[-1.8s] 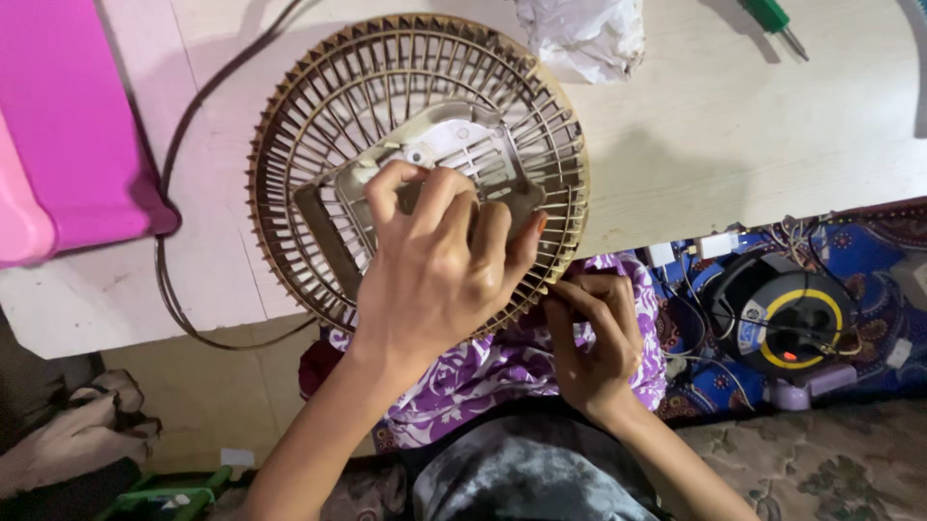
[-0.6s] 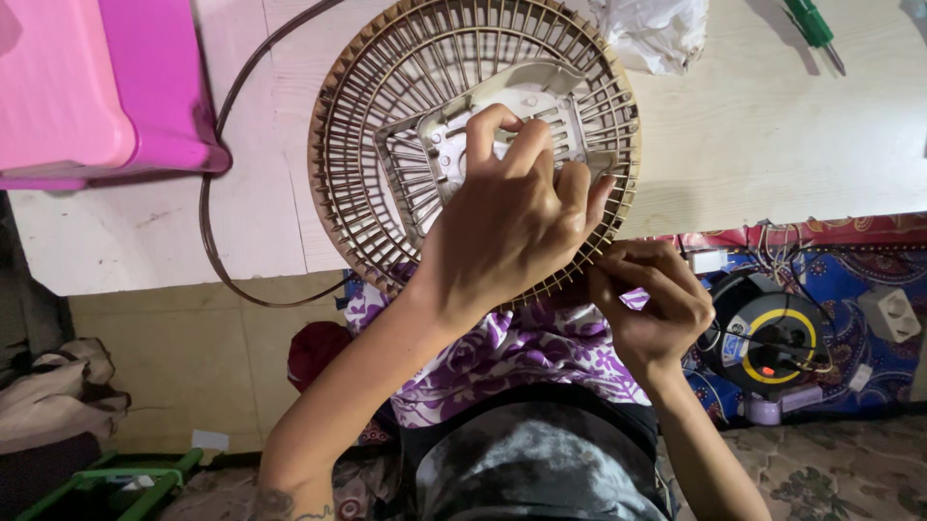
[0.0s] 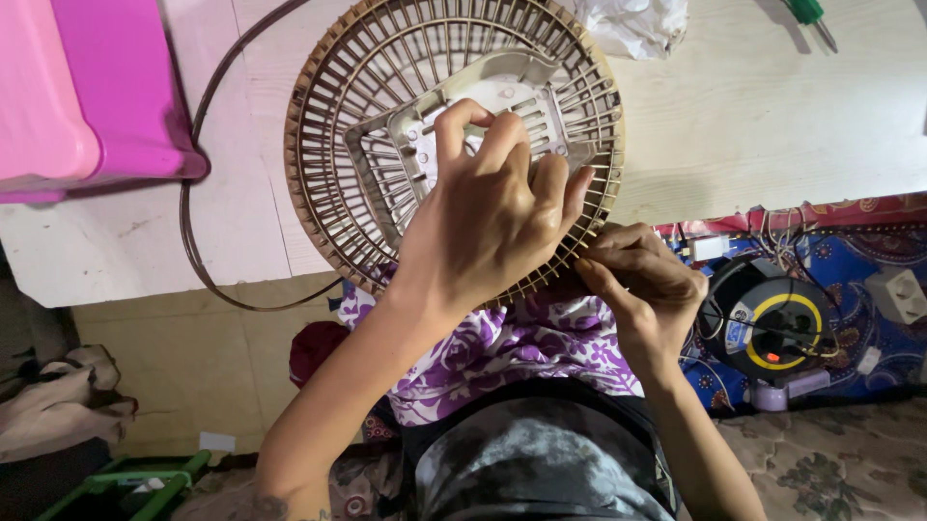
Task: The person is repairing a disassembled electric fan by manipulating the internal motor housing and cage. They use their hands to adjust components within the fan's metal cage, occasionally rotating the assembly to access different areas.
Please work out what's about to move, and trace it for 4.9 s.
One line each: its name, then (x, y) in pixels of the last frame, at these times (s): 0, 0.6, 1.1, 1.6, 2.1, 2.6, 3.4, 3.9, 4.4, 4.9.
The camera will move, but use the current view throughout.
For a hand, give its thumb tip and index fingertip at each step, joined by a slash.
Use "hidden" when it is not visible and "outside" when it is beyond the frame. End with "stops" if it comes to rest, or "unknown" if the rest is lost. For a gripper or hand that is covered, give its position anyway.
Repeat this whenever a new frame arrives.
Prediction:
left hand: (600, 202)/(524, 211) (596, 189)/(533, 205) (593, 176)/(537, 200) (585, 167)/(533, 201) (583, 167)/(534, 194) (585, 167)/(535, 194) (581, 170)/(532, 194) stops
right hand: (585, 267)/(587, 254) (589, 262)/(595, 257) (583, 258)/(591, 250) (583, 266)/(588, 254) (583, 267)/(590, 248) (588, 262)/(596, 248) (586, 264)/(595, 252) (578, 253)/(606, 230) (569, 248)/(599, 236) (594, 279)/(617, 268)

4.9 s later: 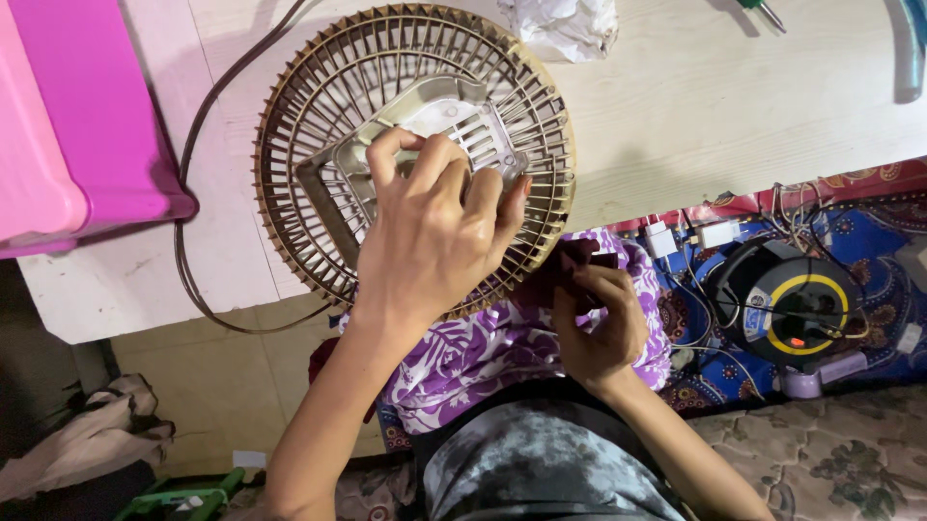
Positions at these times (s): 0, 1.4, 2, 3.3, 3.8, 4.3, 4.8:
right hand: (567, 282)/(585, 270) (546, 273)/(547, 263) (538, 275)/(544, 275) (541, 291)/(539, 265) (570, 287)/(593, 287) (541, 278)/(545, 264) (555, 285)/(562, 285)

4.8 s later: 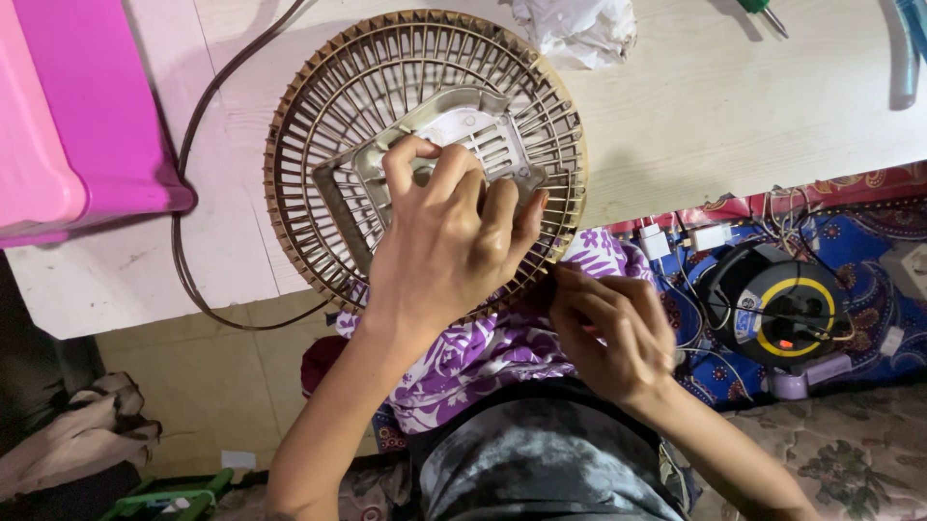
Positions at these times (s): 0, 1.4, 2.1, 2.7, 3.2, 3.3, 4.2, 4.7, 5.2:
right hand: (568, 286)/(576, 286) (589, 268)/(601, 264) (570, 247)/(598, 240) (575, 259)/(567, 235) (588, 276)/(580, 248) (590, 278)/(584, 252) (574, 260)/(568, 236) (602, 277)/(591, 250) (582, 268)/(575, 239)

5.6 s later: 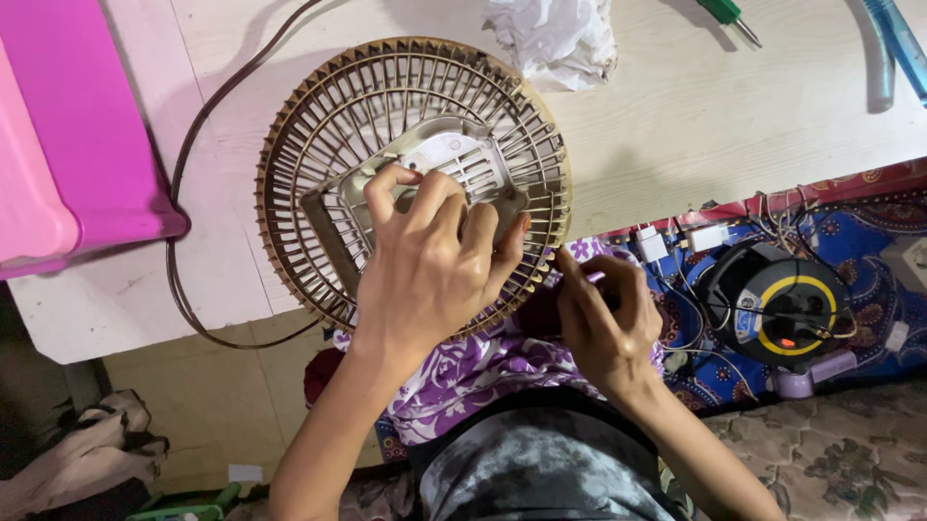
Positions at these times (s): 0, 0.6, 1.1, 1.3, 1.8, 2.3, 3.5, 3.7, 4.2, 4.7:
right hand: (570, 283)/(561, 254) (572, 264)/(577, 252) (558, 273)/(569, 248) (572, 265)/(568, 246) (569, 256)/(573, 250) (572, 276)/(562, 248) (563, 306)/(555, 288) (550, 296)/(543, 280) (563, 305)/(551, 280) (554, 300)/(552, 283)

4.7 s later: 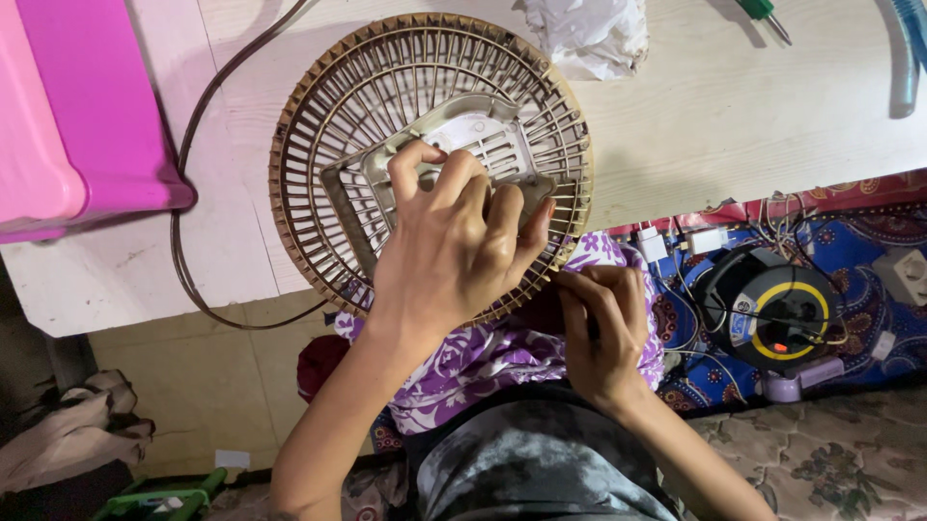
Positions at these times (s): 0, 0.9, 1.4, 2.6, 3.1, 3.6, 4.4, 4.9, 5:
round brown fan cage with motor housing: (430, 171) (434, 173) (427, 173) (408, 188) (411, 182) (409, 180) (415, 179) stops
left hand: (541, 203)/(502, 213) (542, 204)/(498, 215) (541, 204)/(496, 217) (544, 210)/(495, 237) (541, 203)/(503, 215) (542, 201)/(506, 194) (542, 189)/(503, 192) (540, 188)/(496, 205) (538, 189)/(495, 211)
right hand: (567, 292)/(567, 274) (587, 299)/(570, 265) (580, 294)/(571, 272) (558, 275)/(569, 282) (579, 290)/(583, 281) (549, 280)/(563, 278) stops

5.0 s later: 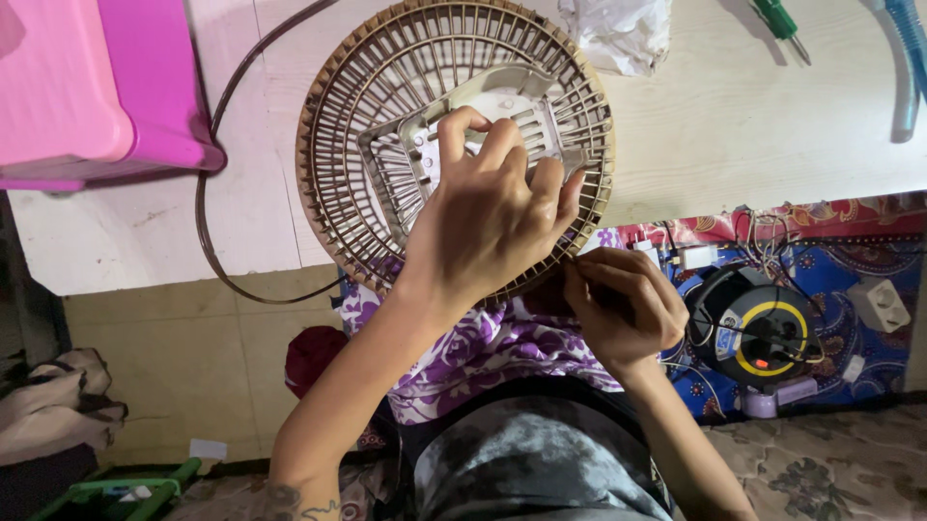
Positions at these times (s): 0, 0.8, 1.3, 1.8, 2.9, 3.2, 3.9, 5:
left hand: (575, 170)/(529, 190) (570, 165)/(531, 189) (565, 177)/(520, 208) (570, 165)/(533, 179) (569, 177)/(532, 196) stops

